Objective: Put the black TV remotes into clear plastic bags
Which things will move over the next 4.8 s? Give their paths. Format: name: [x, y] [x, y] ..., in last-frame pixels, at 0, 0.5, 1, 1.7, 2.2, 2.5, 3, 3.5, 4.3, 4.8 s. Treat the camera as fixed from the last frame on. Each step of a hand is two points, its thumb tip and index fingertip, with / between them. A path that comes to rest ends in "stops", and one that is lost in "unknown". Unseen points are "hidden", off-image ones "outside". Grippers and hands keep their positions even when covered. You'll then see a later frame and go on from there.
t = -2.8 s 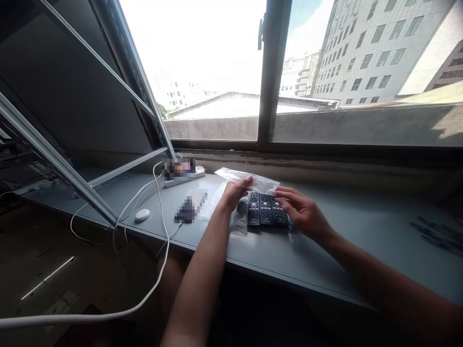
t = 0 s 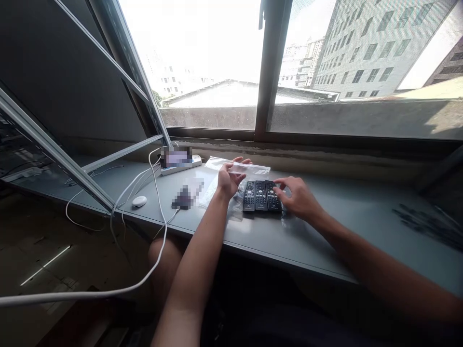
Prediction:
black TV remote: [272, 196] [272, 196] [272, 194] [275, 181] [280, 179] [281, 177] [283, 179] stops
left hand: [235, 163]/[243, 156] [236, 164]/[239, 158] [237, 164]/[235, 160] [236, 162]/[236, 159] [226, 158]/[234, 157] stops
right hand: [274, 189]/[272, 184] [272, 193]/[273, 189] [269, 192]/[272, 188] [274, 185]/[276, 180] [282, 176]/[277, 176] [283, 172]/[273, 174] [283, 175]/[273, 174] [288, 172]/[275, 172] stops

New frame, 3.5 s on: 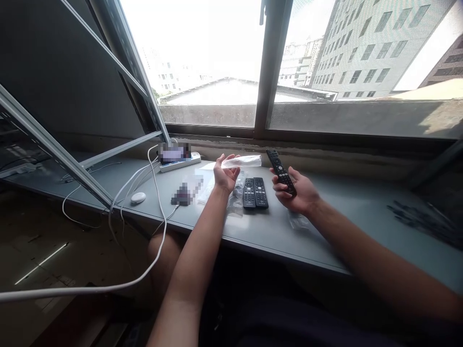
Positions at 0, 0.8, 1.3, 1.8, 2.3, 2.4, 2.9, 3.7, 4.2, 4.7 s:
right hand: [286, 169]/[274, 168] [282, 172]/[273, 169] [285, 171]/[273, 167] [278, 173]/[272, 169] [277, 173]/[276, 165] [275, 172]/[276, 166] [272, 175]/[277, 167] [268, 178]/[272, 172] [278, 172]/[271, 171] [278, 174]/[271, 171]

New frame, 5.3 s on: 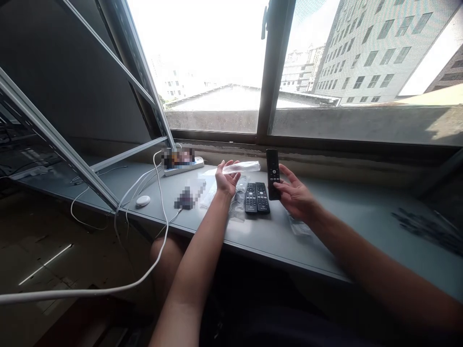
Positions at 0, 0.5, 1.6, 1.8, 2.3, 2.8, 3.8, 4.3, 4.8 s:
black TV remote: [273, 174] [279, 188] [278, 170] [285, 172] [280, 175] [269, 178] [265, 175] [262, 173] [257, 171]
clear plastic bag: [234, 168] [234, 168] [233, 167] [233, 167] [235, 168] [245, 170] [252, 168] [252, 169] [248, 166]
left hand: [224, 161]/[232, 161] [224, 161]/[232, 161] [231, 162]/[233, 157] [230, 161]/[232, 159] [232, 160]/[235, 160] [254, 168]/[253, 169] [250, 163]/[248, 167] [249, 162]/[248, 168] [241, 162]/[241, 164]
right hand: [274, 183]/[278, 165] [269, 188]/[270, 184] [290, 172]/[292, 170] [294, 176]/[297, 172] [292, 177]/[295, 174] [285, 180]/[286, 178] [281, 182]/[284, 181] [281, 180]/[282, 179] [278, 184]/[275, 177]

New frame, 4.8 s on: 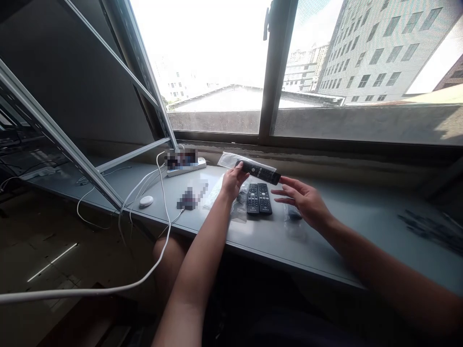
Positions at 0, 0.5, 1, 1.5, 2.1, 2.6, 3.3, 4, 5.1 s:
black TV remote: [259, 172] [256, 171] [252, 170] [249, 167] [242, 165] [244, 164] [247, 170] [263, 185] [277, 199]
clear plastic bag: [250, 167] [245, 165] [250, 167] [254, 170] [249, 168] [251, 169] [253, 174] [268, 195] [279, 207]
left hand: [243, 162]/[243, 165] [240, 163]/[239, 164] [248, 164]/[246, 166] [259, 169]/[258, 172] [258, 169]/[254, 170] [262, 173]/[256, 172] [243, 161]/[245, 167] [265, 174]/[258, 168] [252, 177]/[253, 179]
right hand: [280, 185]/[277, 178] [281, 183]/[280, 182] [280, 187]/[274, 181] [279, 191]/[268, 184] [281, 184]/[273, 177] [278, 188]/[279, 168] [275, 195]/[267, 182] [279, 185]/[282, 173] [280, 197]/[276, 199]

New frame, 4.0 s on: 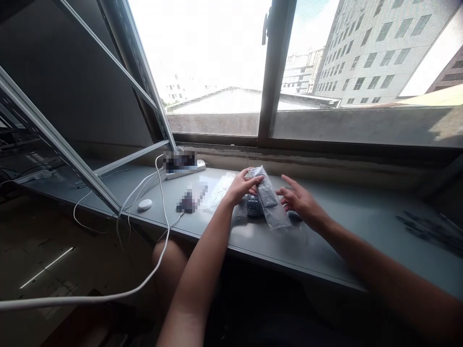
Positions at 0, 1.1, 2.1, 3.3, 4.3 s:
black TV remote: [263, 188] [278, 203] [276, 207] stops
clear plastic bag: [268, 198] [280, 210] [278, 215] stops
clear plastic bag: hidden hidden [230, 187] [285, 182] [251, 172]
left hand: [265, 177]/[258, 171] [252, 180]/[252, 181] [230, 187]/[232, 183] [273, 192]/[274, 186] [252, 174]/[250, 160]
right hand: [279, 187]/[282, 176] [280, 200]/[276, 202] [278, 198]/[276, 204] [277, 196]/[274, 182] [276, 199]/[269, 189]

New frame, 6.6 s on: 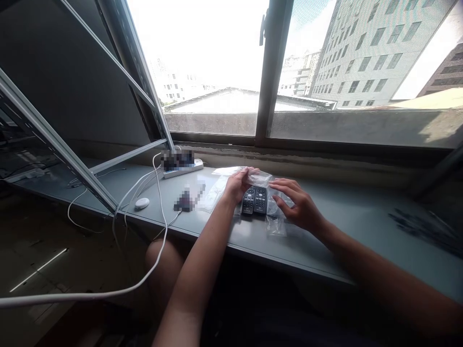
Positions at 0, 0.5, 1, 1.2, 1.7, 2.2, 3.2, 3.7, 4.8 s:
clear plastic bag: [243, 175] [252, 179] [253, 181] [253, 180] [251, 177] [251, 177] [234, 171] stops
left hand: [249, 168]/[254, 169] [260, 172]/[262, 174] [229, 166]/[236, 163] [224, 167]/[233, 164] [232, 162]/[240, 161] [250, 166]/[254, 170] [236, 165]/[237, 162] [238, 165]/[239, 163] [239, 165]/[239, 165]
right hand: [274, 197]/[266, 187] [270, 203]/[262, 188] [270, 203]/[262, 193] [271, 202]/[263, 192] [271, 201]/[263, 191] [271, 201]/[264, 187] [265, 210]/[263, 194] [259, 212]/[256, 199] [257, 213]/[258, 208]

